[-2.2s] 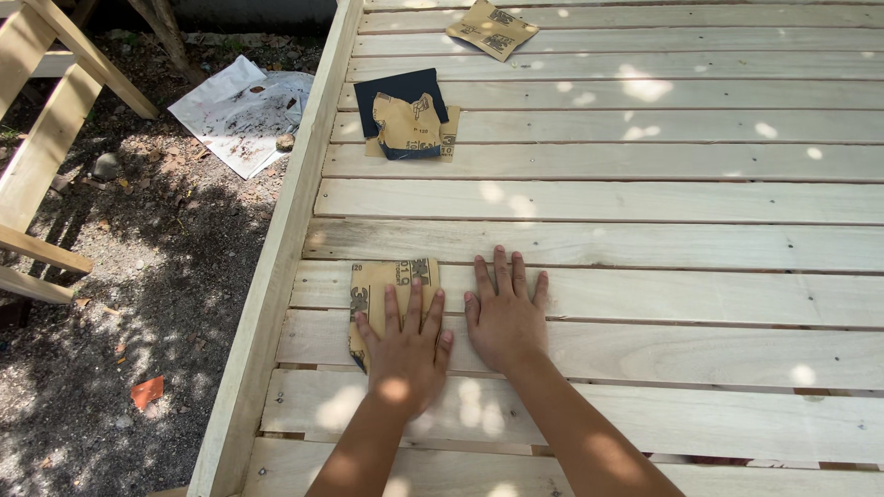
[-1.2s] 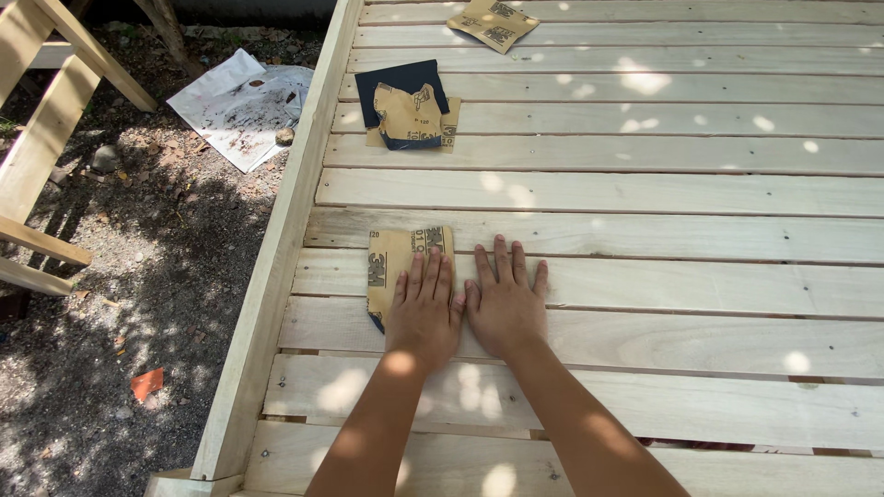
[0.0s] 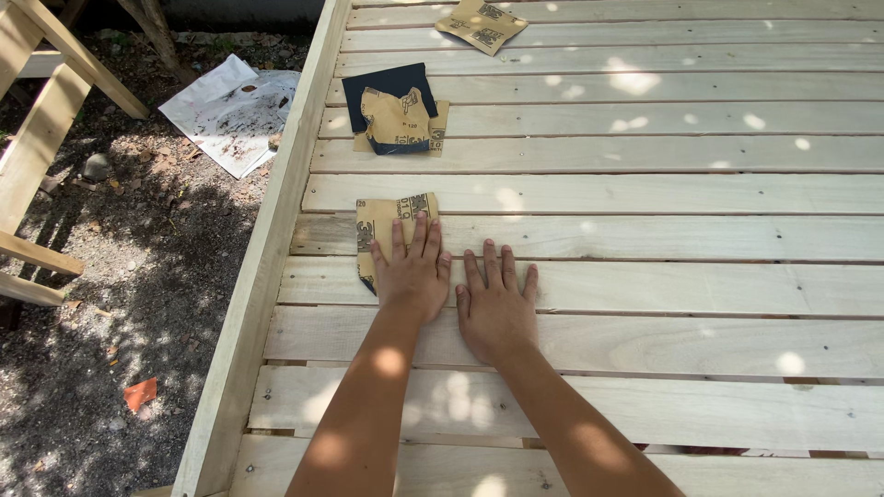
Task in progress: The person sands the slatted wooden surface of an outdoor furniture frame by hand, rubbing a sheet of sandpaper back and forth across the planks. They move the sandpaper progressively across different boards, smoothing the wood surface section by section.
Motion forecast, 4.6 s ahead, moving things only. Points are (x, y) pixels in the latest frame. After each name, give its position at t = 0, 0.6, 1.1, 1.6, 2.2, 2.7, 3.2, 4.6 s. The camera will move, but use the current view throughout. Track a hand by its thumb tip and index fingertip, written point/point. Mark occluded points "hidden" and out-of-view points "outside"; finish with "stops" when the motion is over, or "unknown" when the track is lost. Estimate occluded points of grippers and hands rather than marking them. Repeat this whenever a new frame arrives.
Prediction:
folded tan sandpaper sheet: (398, 243) (397, 276) (398, 307) (401, 354) (426, 355) (433, 293) (390, 266) (339, 312)
left hand: (446, 254)/(434, 221) (448, 289)/(432, 254) (449, 321)/(436, 283) (453, 375)/(441, 324) (478, 376)/(465, 327) (484, 305)/(467, 269) (440, 270)/(422, 237) (390, 326)/(385, 286)
right hand: (461, 288)/(470, 252) (463, 290)/(474, 253) (463, 287)/(473, 250) (497, 284)/(511, 250) (521, 290)/(536, 255) (514, 290)/(530, 255) (469, 296)/(487, 259) (462, 289)/(482, 251)

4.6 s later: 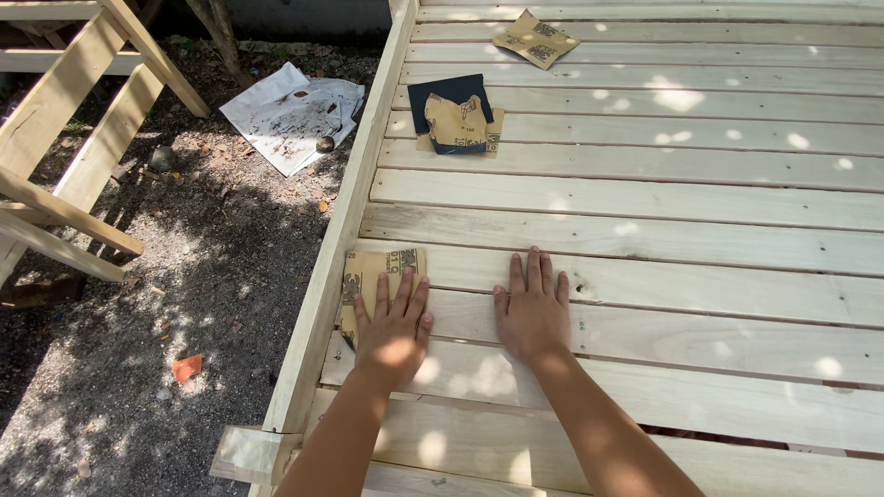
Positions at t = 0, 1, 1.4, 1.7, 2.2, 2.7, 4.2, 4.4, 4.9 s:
folded tan sandpaper sheet: (383, 300) (383, 283) (376, 337) (387, 254) (385, 317) (406, 262) (382, 321) (378, 334) (378, 337)
left hand: (429, 316)/(426, 279) (420, 304)/(405, 266) (410, 366)/(391, 321) (419, 266)/(399, 233) (412, 353)/(383, 313) (426, 288)/(411, 252) (414, 345)/(399, 302) (415, 349)/(399, 303) (411, 370)/(399, 323)
right hand: (499, 286)/(519, 253) (500, 288)/(519, 256) (497, 285)/(516, 254) (458, 285)/(474, 254) (457, 286)/(472, 251) (451, 269)/(464, 237) (451, 269)/(464, 236) (451, 269)/(464, 238) (447, 275)/(462, 240)

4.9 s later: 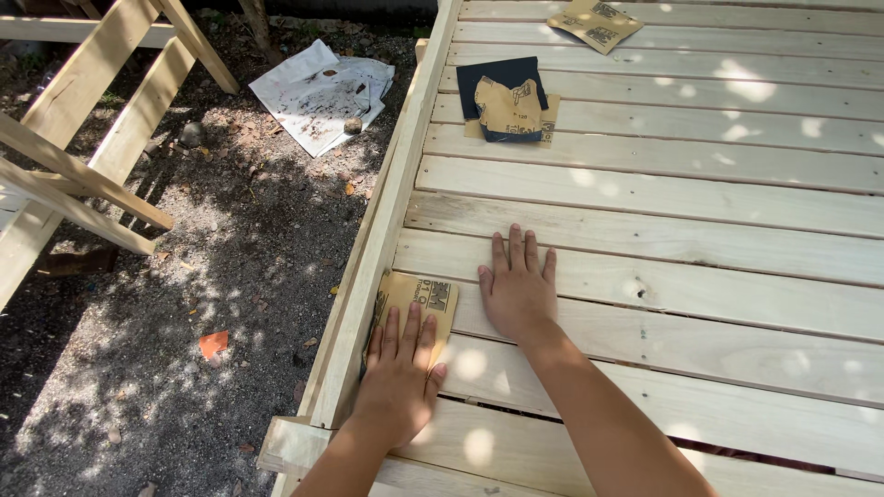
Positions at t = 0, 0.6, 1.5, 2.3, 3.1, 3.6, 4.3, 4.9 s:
folded tan sandpaper sheet: (409, 327) (412, 319) (429, 269) (425, 280) (439, 319) (446, 318) (456, 320) (480, 305)
left hand: (442, 363)/(430, 314) (442, 359)/(429, 312) (458, 306)/(456, 266) (468, 309)/(450, 266) (482, 359)/(476, 311) (490, 348)/(488, 305) (498, 350)/(494, 307) (518, 337)/(516, 297)
right hand: (482, 268)/(498, 232) (477, 303)/(494, 264) (489, 304)/(497, 265) (511, 313)/(528, 274) (510, 311)/(525, 274) (524, 316)/(532, 280) (556, 317)/(574, 280) (579, 311)/(604, 275)

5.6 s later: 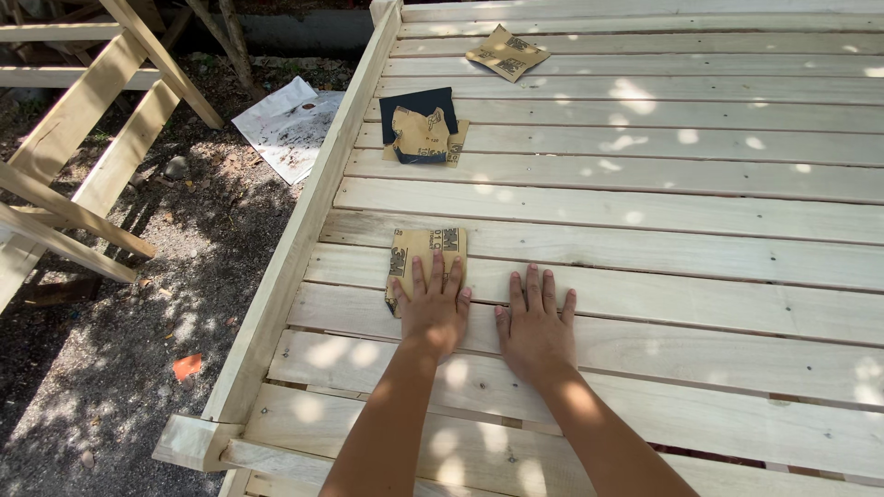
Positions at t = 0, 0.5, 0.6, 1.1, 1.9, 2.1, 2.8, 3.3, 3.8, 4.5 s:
folded tan sandpaper sheet: (427, 273) (354, 314) (343, 295) (372, 251) (400, 260) (383, 282) (407, 336) (413, 309) (411, 305) (408, 400)
left hand: (466, 290)/(457, 261) (401, 343)/(382, 303) (388, 316)/(365, 277) (402, 274)/(390, 240) (412, 294)/(418, 278) (374, 324)/(375, 294) (353, 281)/(342, 262) (349, 282)/(336, 258) (341, 301)/(325, 266) (361, 284)/(350, 250)
right hand: (500, 310)/(519, 275) (447, 325)/(459, 289) (430, 325)/(440, 288) (424, 278)/(435, 246) (413, 314)/(405, 260) (408, 321)/(388, 287) (364, 358)/(361, 308) (360, 326)/(371, 279) (357, 318)/(366, 274) (370, 411)/(366, 360)

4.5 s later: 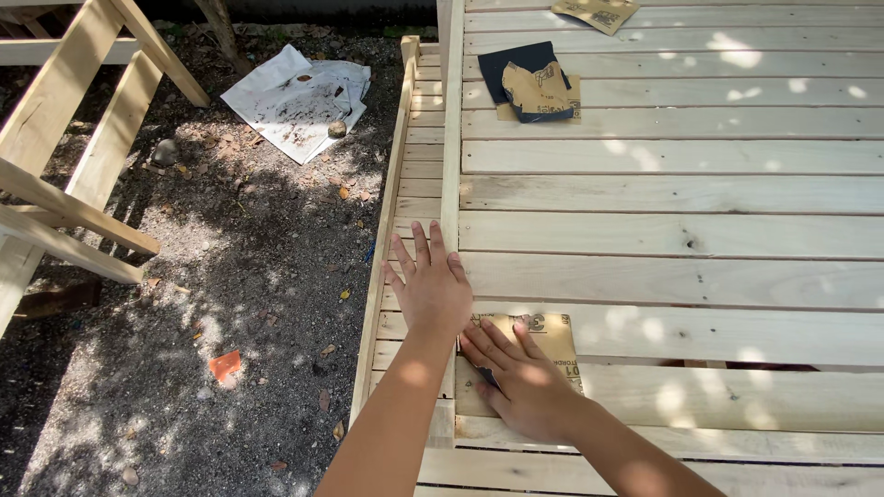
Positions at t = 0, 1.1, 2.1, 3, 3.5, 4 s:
folded tan sandpaper sheet: (518, 366) (522, 352) (523, 307) (512, 253) (514, 265) (521, 343)
left hand: (451, 256)/(431, 223) (454, 247)/(435, 212) (468, 246)/(445, 210) (461, 248)/(441, 211) stops
right hand: (480, 381)/(465, 332) (481, 374)/(468, 326) (476, 322)/(473, 272) (460, 269)/(465, 223) (467, 278)/(463, 233) (471, 370)/(461, 315)

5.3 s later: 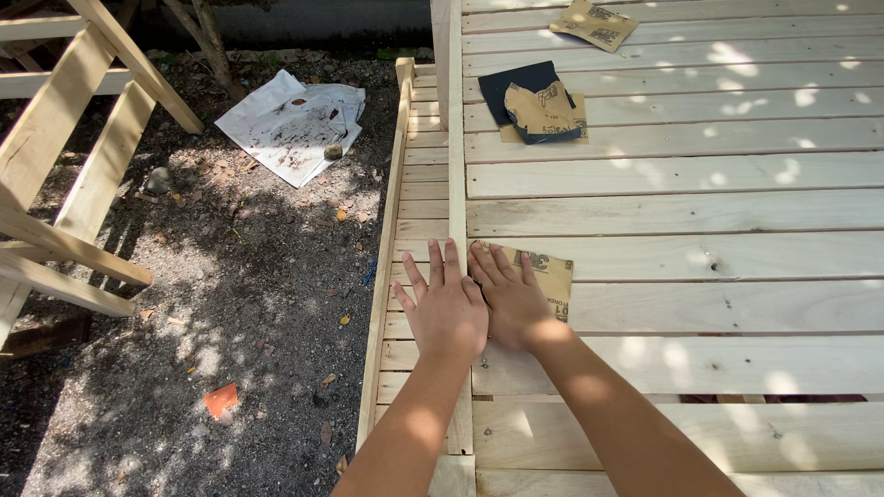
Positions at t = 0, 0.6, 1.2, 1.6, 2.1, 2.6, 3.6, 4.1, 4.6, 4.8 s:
folded tan sandpaper sheet: (522, 284) (517, 244) (524, 288) (524, 319) (514, 241) (529, 364) (519, 251) (558, 353) (586, 351) (576, 311)
left hand: (467, 280)/(448, 241) (466, 280)/(445, 242) (466, 282)/(446, 243) (464, 280)/(443, 242) (462, 285)/(444, 243) (462, 281)/(443, 241) (462, 287)/(442, 243) (485, 298)/(467, 247) (510, 302)/(485, 272) (506, 301)/(486, 268)
right hand: (469, 299)/(470, 251) (470, 256)/(469, 213) (474, 303)/(469, 256) (476, 344)/(471, 293) (466, 249)/(465, 204) (487, 391)/(474, 339) (465, 257)/(467, 216) (511, 371)/(507, 318) (531, 363)/(534, 309) (521, 318)/(521, 273)

